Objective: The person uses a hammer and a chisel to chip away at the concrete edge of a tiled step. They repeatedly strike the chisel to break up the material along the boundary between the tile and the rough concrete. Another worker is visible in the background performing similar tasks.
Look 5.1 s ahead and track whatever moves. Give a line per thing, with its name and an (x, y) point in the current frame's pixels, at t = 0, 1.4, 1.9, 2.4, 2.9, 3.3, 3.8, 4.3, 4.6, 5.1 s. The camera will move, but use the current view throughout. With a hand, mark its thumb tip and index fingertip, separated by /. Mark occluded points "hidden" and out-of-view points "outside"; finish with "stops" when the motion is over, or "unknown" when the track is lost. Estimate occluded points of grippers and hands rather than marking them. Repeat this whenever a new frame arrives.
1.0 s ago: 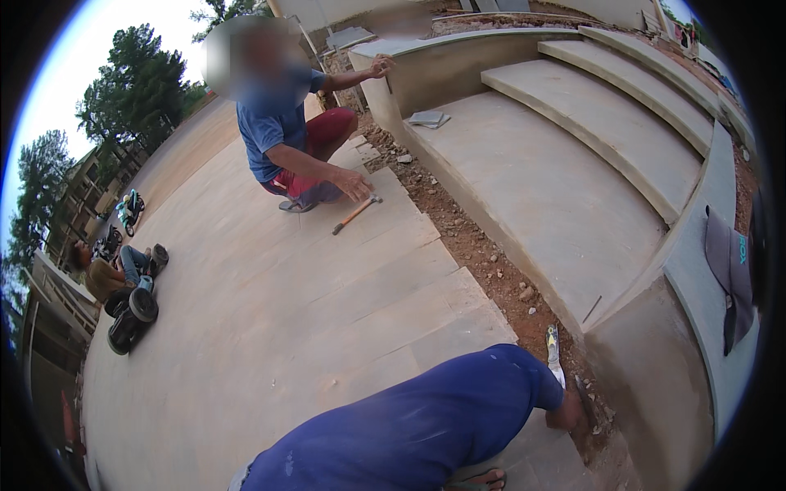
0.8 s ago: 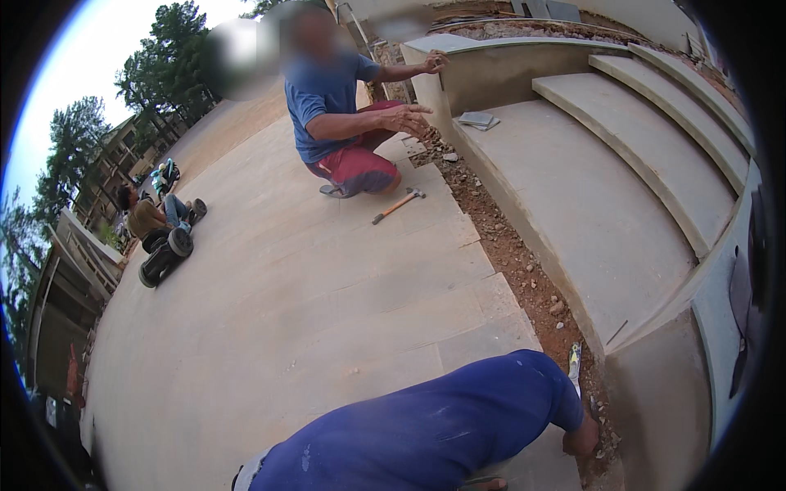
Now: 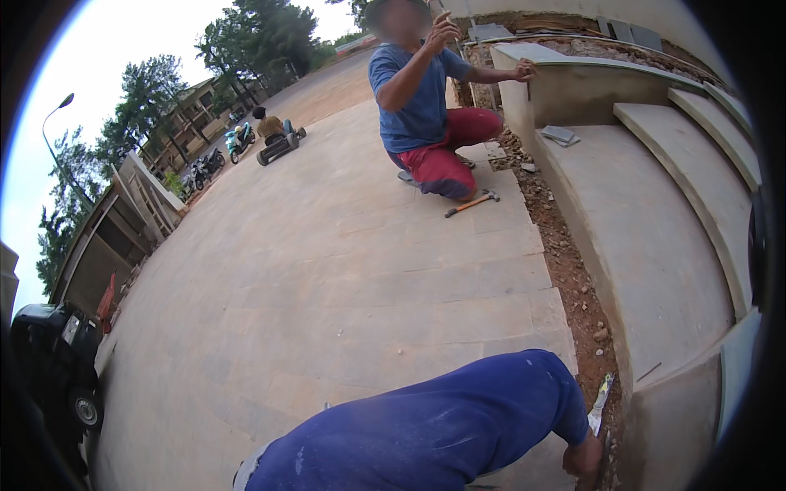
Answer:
left hand: (568, 473)/(575, 469) (579, 436)/(585, 439) (578, 441)/(585, 445) (525, 433)/(559, 454) (523, 433)/(559, 454) unknown

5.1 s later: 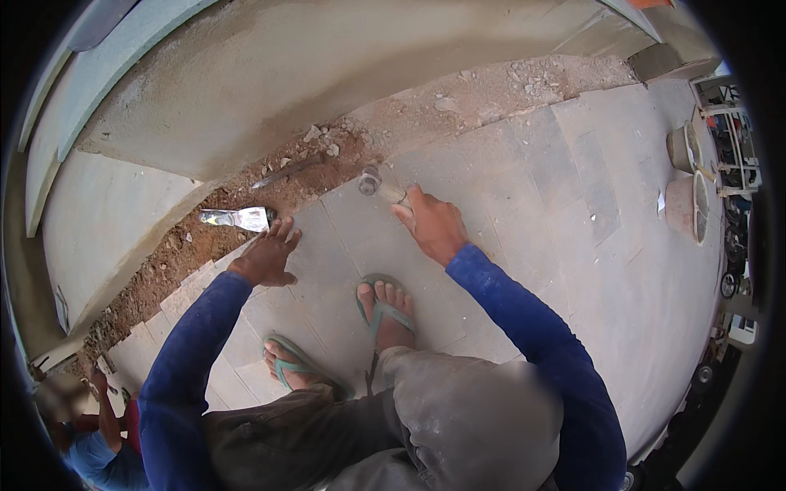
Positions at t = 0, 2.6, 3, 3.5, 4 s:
hammer with pale wooden handle: (391, 193) (474, 159) (474, 159) (474, 159) (480, 154)
shiny metal putty knife: (238, 218) (238, 218) (238, 218) (289, 167) (304, 157)
left hand: (290, 283)/(298, 231) (260, 196)/(263, 206) (258, 194)/(263, 199) (296, 155)/(292, 156) (319, 162)/(325, 162)
right hand: (396, 208)/(411, 190) (372, 224)/(372, 208) (386, 235)/(387, 222) (453, 181)/(459, 166) (492, 172)/(502, 157)

